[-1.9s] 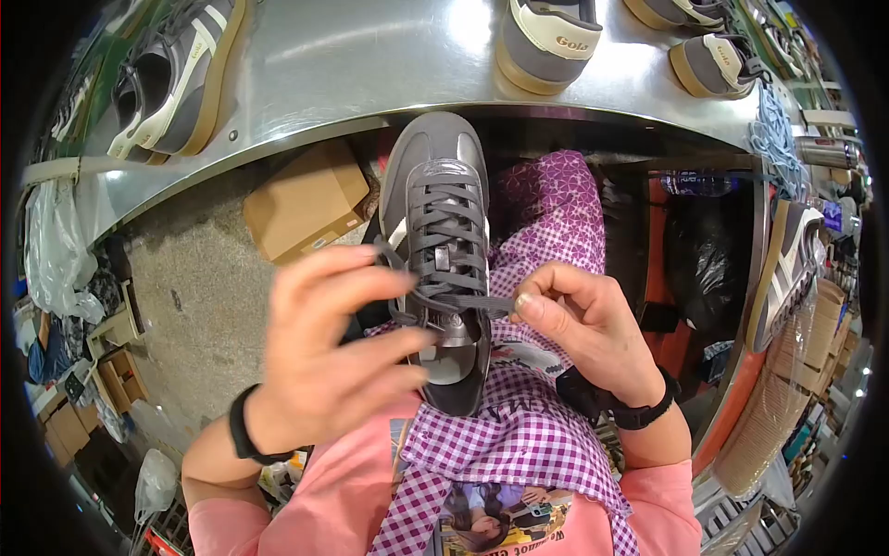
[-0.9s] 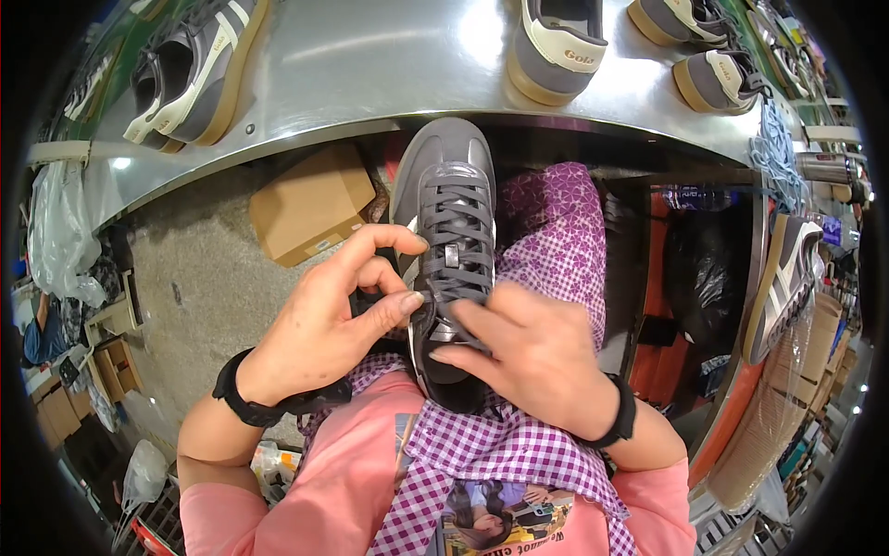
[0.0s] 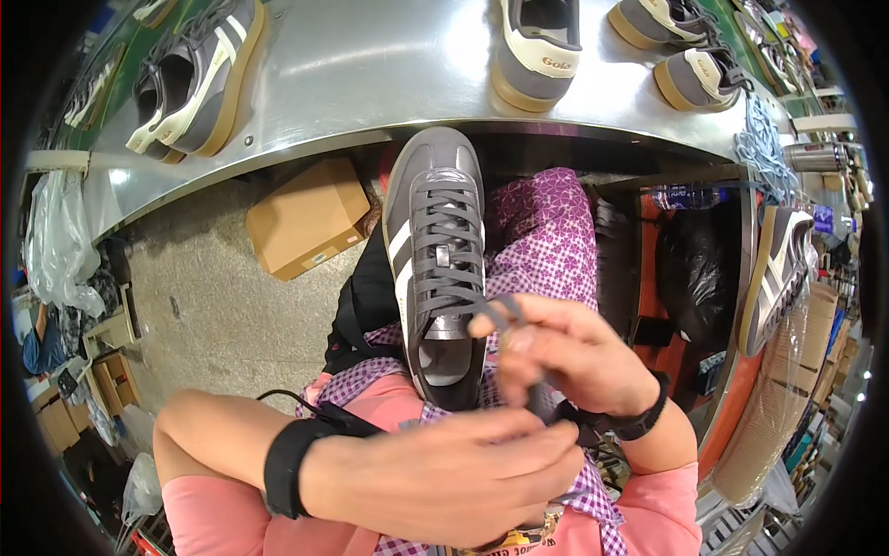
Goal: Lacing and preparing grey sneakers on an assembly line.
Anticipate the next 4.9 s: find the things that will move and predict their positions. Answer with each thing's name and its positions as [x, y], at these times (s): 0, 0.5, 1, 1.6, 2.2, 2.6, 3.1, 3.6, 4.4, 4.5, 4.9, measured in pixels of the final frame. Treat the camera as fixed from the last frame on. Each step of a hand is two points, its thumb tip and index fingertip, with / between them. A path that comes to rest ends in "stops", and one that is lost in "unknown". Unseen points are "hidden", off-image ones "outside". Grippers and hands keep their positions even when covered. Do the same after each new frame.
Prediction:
grey sneaker with white stripes: [439, 264] [437, 250] [441, 262] [372, 69] [333, 58] stops
grey sneaker with white stripes: [536, 47] [536, 47] [536, 47] [536, 47] [452, 233] [436, 232] [442, 260] [441, 243] [435, 242] [433, 244] [441, 243]
left hand: [515, 502]/[560, 476] [440, 318]/[443, 300] [357, 242]/[349, 252] [372, 177]/[337, 127] [422, 308]/[404, 212] [423, 317]/[385, 214] [407, 340]/[401, 249] [439, 323]/[432, 281] [426, 249]/[414, 228] [431, 261]/[420, 237] [415, 265]/[413, 248]
right hand: [515, 331]/[470, 331] [504, 300]/[523, 301] [483, 344]/[492, 273] [574, 39]/[599, 26] [480, 321]/[505, 241] [462, 330]/[487, 241] [473, 344]/[489, 257] [464, 335]/[467, 284] [476, 242]/[482, 218] [475, 249]/[486, 223] [460, 251]/[482, 234]

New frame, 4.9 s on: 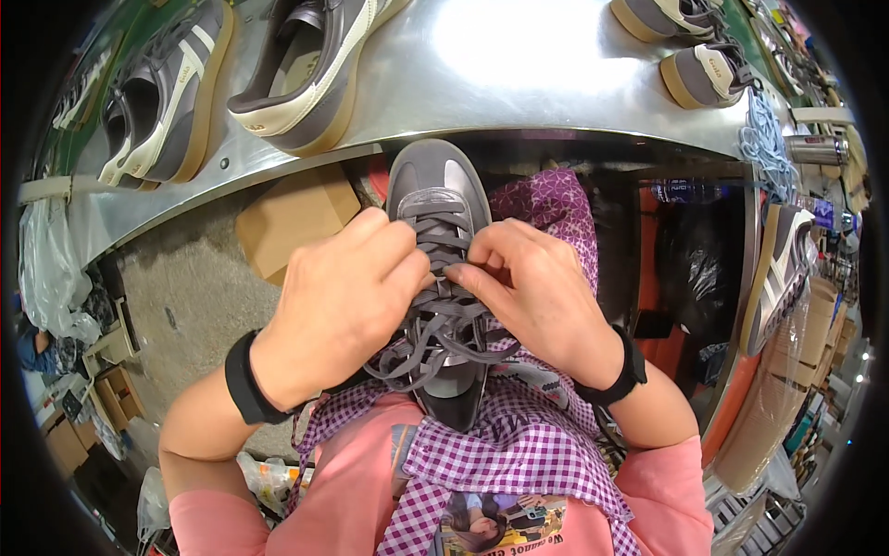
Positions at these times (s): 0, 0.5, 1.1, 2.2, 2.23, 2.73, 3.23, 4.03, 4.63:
left hand: [414, 292]/[411, 277] [428, 311]/[397, 294] [440, 373]/[419, 326] [414, 429]/[384, 416] [417, 412]/[385, 404] [453, 372]/[446, 347] [268, 370]/[257, 348] [519, 461]/[537, 406] [399, 324]/[391, 302]
right hand: [461, 275]/[483, 254] [466, 300]/[493, 282] [464, 306]/[483, 286] [498, 401]/[514, 389] [491, 390]/[505, 383] [554, 362]/[541, 379] [448, 442]/[457, 415] [743, 555]/outside [514, 385]/[526, 378]

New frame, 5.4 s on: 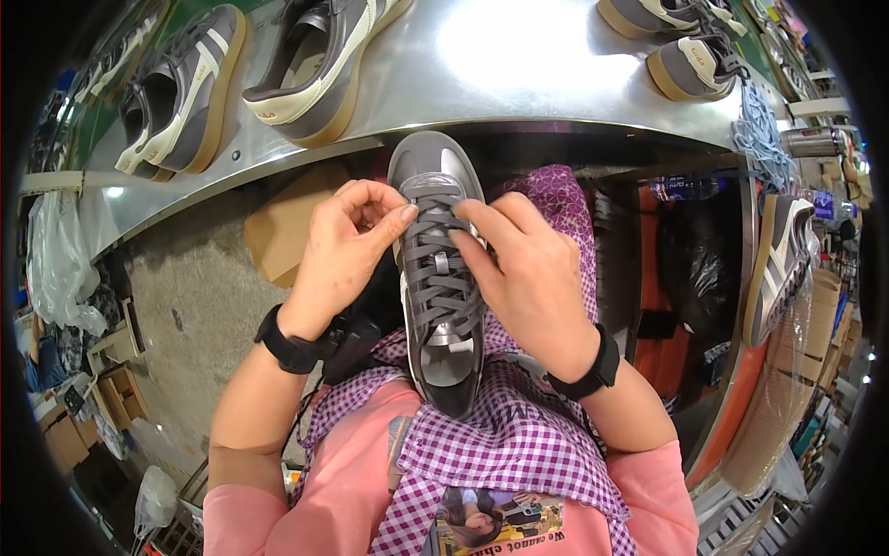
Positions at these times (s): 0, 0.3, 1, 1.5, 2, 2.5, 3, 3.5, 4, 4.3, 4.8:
grey sneaker with white stripes: [320, 63] [320, 63] [341, 25] [340, 66] [333, 70] outside outside stops
grey sneaker with white stripes: [439, 271] [442, 270] [445, 269] [452, 261] [433, 88] outside outside stops
grey sneaker with white stripes: hidden hidden outside outside outside outside outside outside outside outside [443, 199]
grey sneaker with white stripes: hidden hidden outside outside outside outside outside outside [529, 26] stops
left hand: [408, 215]/[401, 214] [407, 210]/[403, 192] [337, 136]/[329, 51] [365, 207]/[391, 133] [392, 251]/[408, 152] [322, 26]/outside outside outside [408, 15]/outside [388, 38]/outside [375, 251]/[359, 181]
right hand: [468, 236]/[470, 224] [461, 230]/[470, 228] [460, 343]/[495, 250] [482, 342]/[499, 271] [449, 148]/[490, 68] [554, 60]/[568, 36] [549, 62]/[566, 37] [548, 54]/[561, 34] [548, 39]/[564, 21] [548, 42]/[565, 22] [417, 263]/[451, 186]

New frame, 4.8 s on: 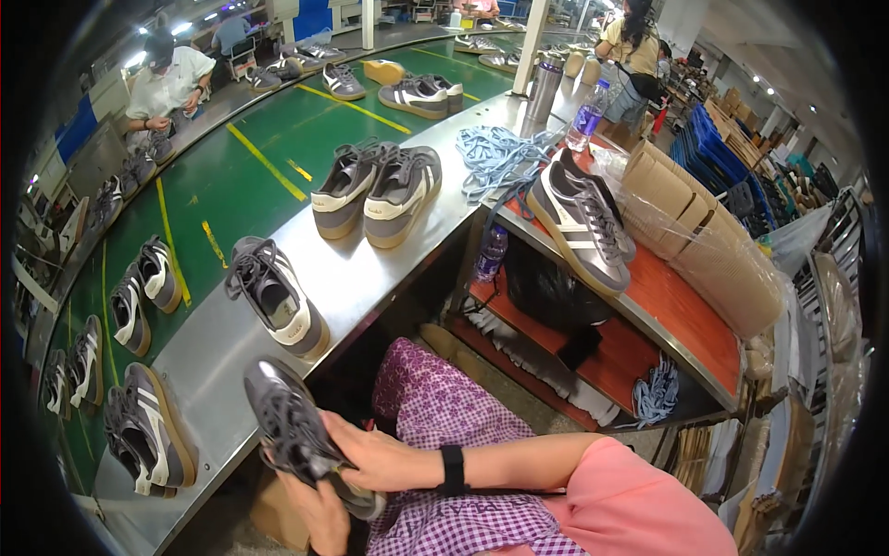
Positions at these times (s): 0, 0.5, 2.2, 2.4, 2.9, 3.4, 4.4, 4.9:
grey sneaker with white stripes: [303, 434] [338, 476] [321, 467] stops
left hand: [314, 477]/[277, 445] [361, 505]/[335, 482] [328, 484]/[317, 482] [330, 483]/[318, 484] [340, 490]/[318, 487] [331, 493]/[320, 496] [374, 497]/[360, 492] [337, 526]/[334, 526]
right hand: [339, 469]/[322, 418] [375, 504]/[341, 457] [346, 441]/[355, 433] [341, 454]/[347, 440] [359, 471]/[363, 454] [359, 451]/[369, 447] [371, 453]/[338, 443] [367, 454]/[366, 452]

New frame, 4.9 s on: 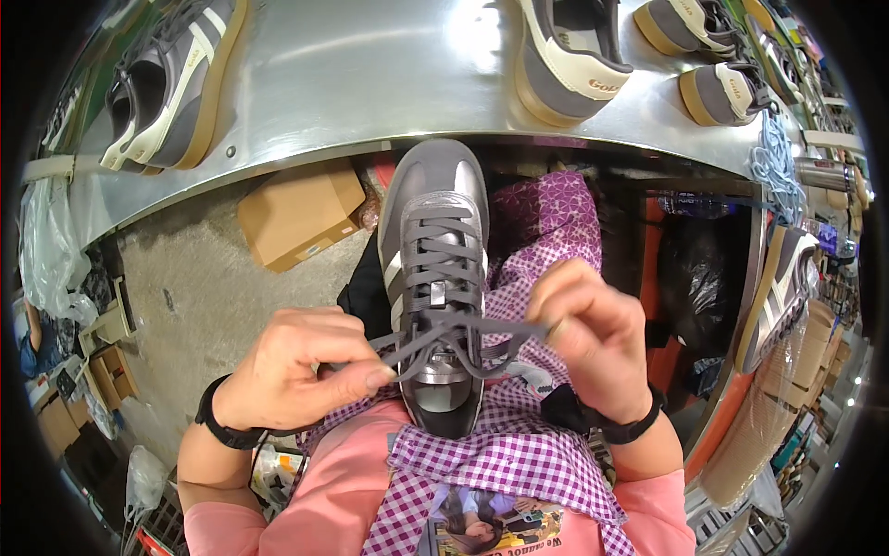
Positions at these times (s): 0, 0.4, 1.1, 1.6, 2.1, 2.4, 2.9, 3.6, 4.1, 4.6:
left hand: [382, 387]/[374, 379] [396, 361]/[382, 330] [408, 436]/[398, 423] [410, 391]/[397, 359] [190, 485]/[167, 472] [394, 351]/[373, 334] [384, 343]/[380, 303] [514, 555]/[513, 538] [421, 350]/[416, 327] [400, 350]/[367, 233]
right hand: [538, 340]/[534, 332] [468, 375]/[464, 352] [525, 478]/[514, 462] [577, 351]/[553, 379] [469, 409]/[470, 344] [518, 425]/[506, 444] [464, 400]/[470, 384] [485, 409]/[455, 392] [508, 364]/[529, 365] [461, 369]/[500, 276]

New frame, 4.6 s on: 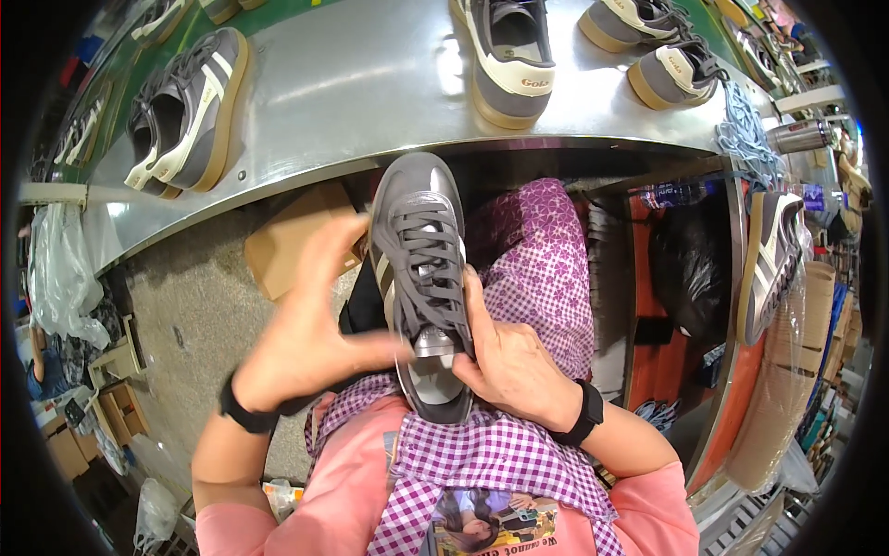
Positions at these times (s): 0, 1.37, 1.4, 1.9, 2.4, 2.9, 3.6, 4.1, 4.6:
grey sneaker with white stripes: [424, 285] [326, 83] stops
grey sneaker with white stripes: [507, 58] [433, 219] [433, 230] [425, 282] stops
left hand: [393, 339]/[358, 235] [429, 281]/[384, 193] [425, 292]/[383, 205] [412, 348]/[380, 262] [415, 385]/[403, 348] [405, 289]/[384, 278] [407, 343]/[391, 311] [414, 363]/[413, 354] [405, 345]/[388, 322]
right hand: [454, 362]/[479, 269] [462, 286]/[488, 195] [460, 299]/[486, 209] [460, 351]/[468, 273] [462, 379]/[459, 348] [450, 257]/[470, 260] [462, 295]/[467, 264] [451, 293]/[454, 287] [461, 286]/[464, 292]

